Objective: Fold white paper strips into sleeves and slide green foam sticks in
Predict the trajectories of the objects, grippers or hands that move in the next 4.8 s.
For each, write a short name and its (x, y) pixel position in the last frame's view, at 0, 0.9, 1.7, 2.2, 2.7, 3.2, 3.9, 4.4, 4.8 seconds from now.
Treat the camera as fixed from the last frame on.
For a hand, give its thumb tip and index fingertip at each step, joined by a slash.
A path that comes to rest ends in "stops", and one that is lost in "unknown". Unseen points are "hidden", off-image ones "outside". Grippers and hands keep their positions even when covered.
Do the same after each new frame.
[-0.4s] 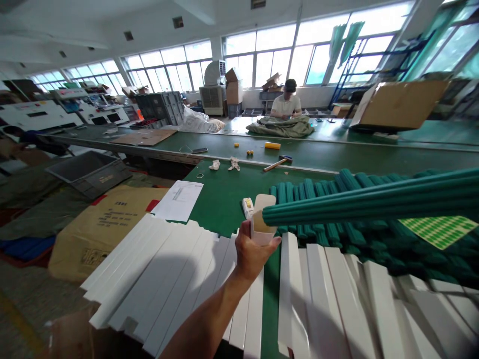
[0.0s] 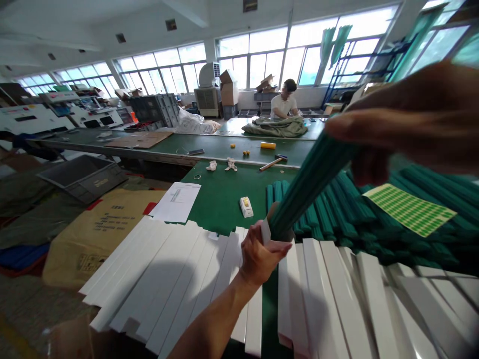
long white paper sleeve: (274, 235) (254, 219) (253, 227) (252, 223) (249, 221) (252, 227) (242, 222) (238, 213) (232, 211)
left hand: (287, 242)/(261, 221) (249, 229)/(250, 212) (251, 224)/(252, 205) (249, 222)/(257, 208) (252, 221)/(258, 208) (251, 226)/(262, 212) (243, 230)/(252, 211) (236, 224)/(248, 208) (236, 222)/(245, 209)

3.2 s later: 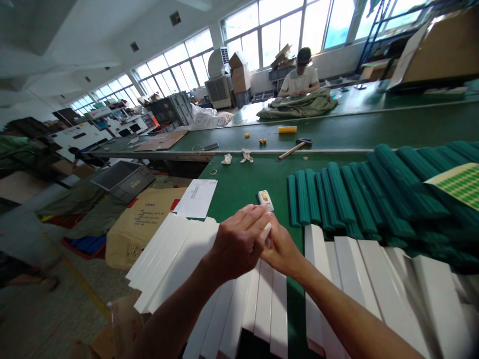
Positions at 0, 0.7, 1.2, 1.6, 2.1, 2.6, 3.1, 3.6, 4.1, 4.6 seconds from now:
long white paper sleeve: (264, 233) (253, 225) (248, 216) (241, 213) (241, 214) (242, 213) (247, 210) (260, 212) (259, 224) (266, 230)
left hand: (262, 233)/(275, 216) (255, 235)/(264, 213) (247, 227)/(259, 210) (247, 226)/(257, 211) (250, 228)/(259, 214) (249, 228)/(258, 212) (252, 216)/(260, 199) (265, 215)/(250, 189) (268, 233)/(267, 212) (279, 236)/(269, 212)
right hand: (251, 237)/(252, 217) (248, 242)/(243, 210) (270, 197)/(267, 194) (267, 196)/(267, 200) (266, 194)/(266, 197) (267, 202)/(266, 205) unknown

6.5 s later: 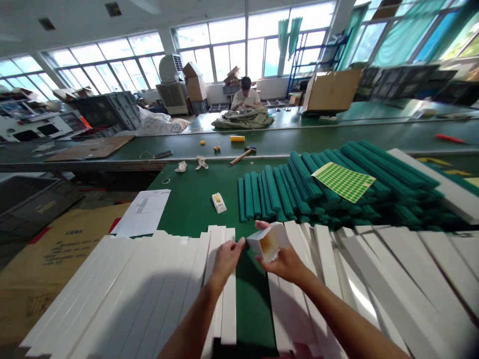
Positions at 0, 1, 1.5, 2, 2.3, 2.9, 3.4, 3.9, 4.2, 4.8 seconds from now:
long white paper sleeve: (268, 242) (242, 217) (243, 221) (259, 223) (250, 221) (247, 220) (247, 222) (245, 222) stops
bundle of green foam sticks: (242, 199) (287, 177) (291, 177) (299, 177) (249, 211) hidden hidden hidden hidden hidden
left hand: (245, 237)/(241, 236) (254, 217)/(241, 210) (257, 218)/(242, 210) (271, 230)/(255, 216) (263, 227)/(236, 205) (248, 221)/(248, 205) (244, 221)/(245, 204) (241, 214)/(244, 199) (239, 212)/(242, 200) (239, 220)/(243, 203)
right hand: (256, 257)/(257, 225) (304, 176)/(305, 172) unknown

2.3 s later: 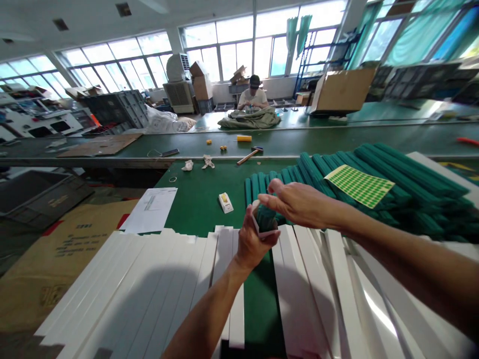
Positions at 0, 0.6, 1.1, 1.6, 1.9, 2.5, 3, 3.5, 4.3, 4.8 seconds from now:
long white paper sleeve: (265, 224) (263, 222) (264, 224) (261, 224) (257, 223) (258, 225) (246, 232) (232, 223) (229, 219) (242, 219)
left hand: (279, 231)/(251, 207) (264, 225)/(263, 208) (261, 225)/(261, 208) (256, 217)/(259, 202) (254, 215)/(257, 203) (253, 223)/(257, 206) (239, 245)/(249, 226) (234, 235)/(239, 226) (229, 235)/(234, 219) (245, 230)/(244, 208)
right hand: (259, 198)/(270, 200) (264, 205)/(258, 200) (278, 211)/(265, 203) (251, 227)/(255, 206) (249, 229)/(250, 207) (247, 229)/(246, 211) (248, 212)/(241, 211) (226, 197)/(227, 200) (230, 208)/(230, 211) (256, 198)/(260, 201)

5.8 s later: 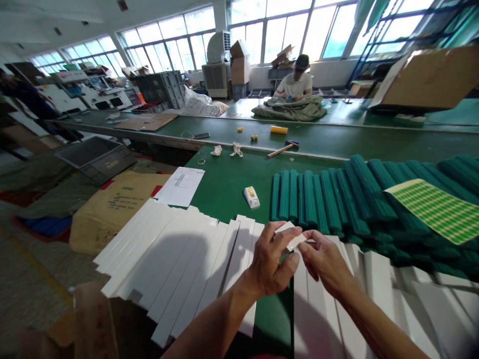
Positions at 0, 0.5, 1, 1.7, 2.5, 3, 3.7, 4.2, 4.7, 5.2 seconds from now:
long white paper sleeve: (290, 239) (282, 266) (236, 300) (215, 275) (222, 292) (222, 292) hidden hidden hidden hidden
long white paper sleeve: hidden hidden hidden (300, 275) (314, 305) (344, 305) (279, 271) (274, 264) (269, 258) (280, 261)
small white and yellow tape dispenser: (251, 197) (251, 197) (251, 197) (251, 197) (251, 197) (251, 197) (251, 197) (251, 194) (266, 206) (299, 254)
left hand: (298, 258)/(302, 231) (278, 240)/(261, 210) (157, 235)/(148, 234) (147, 231)/(134, 235) (321, 285)/(312, 283) (314, 267)/(327, 273) (285, 291)/(281, 252) unknown
right hand: (292, 242)/(299, 240) (275, 249)/(293, 268) (237, 269)/(245, 295) (217, 265)/(226, 275) (333, 292)/(318, 271) (330, 305)/(346, 268) (298, 311)/(271, 265) (248, 201)/(256, 194) (266, 216)/(273, 214) (289, 260)/(304, 257)

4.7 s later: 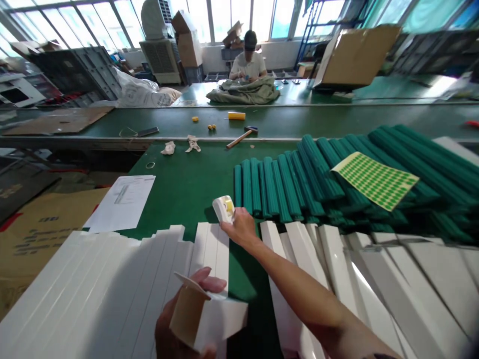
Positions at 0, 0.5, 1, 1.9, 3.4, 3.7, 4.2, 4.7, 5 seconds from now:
long white paper sleeve: (206, 317) (222, 315) (229, 283) (219, 278) (283, 323) (259, 302) (258, 308) (261, 324) (254, 317)
bundle of green foam sticks: (247, 186) (247, 186) (247, 186) (246, 187) hidden (272, 255) hidden hidden hidden
small white and yellow tape dispenser: (225, 210) (264, 257) (267, 269) (267, 269) hidden hidden hidden hidden hidden
left hand: (214, 338)/(205, 277) (237, 331)/(236, 294) (245, 288)/(233, 267) (231, 284)/(229, 268) (320, 322)/(254, 279) (298, 315)/(231, 276) (286, 342)/(246, 282) (263, 310)/(253, 271) (257, 302)/(251, 268)
right hand: (226, 223)/(234, 216) (257, 263)/(271, 254) (276, 247)/(276, 237) (247, 209)/(241, 198) unknown

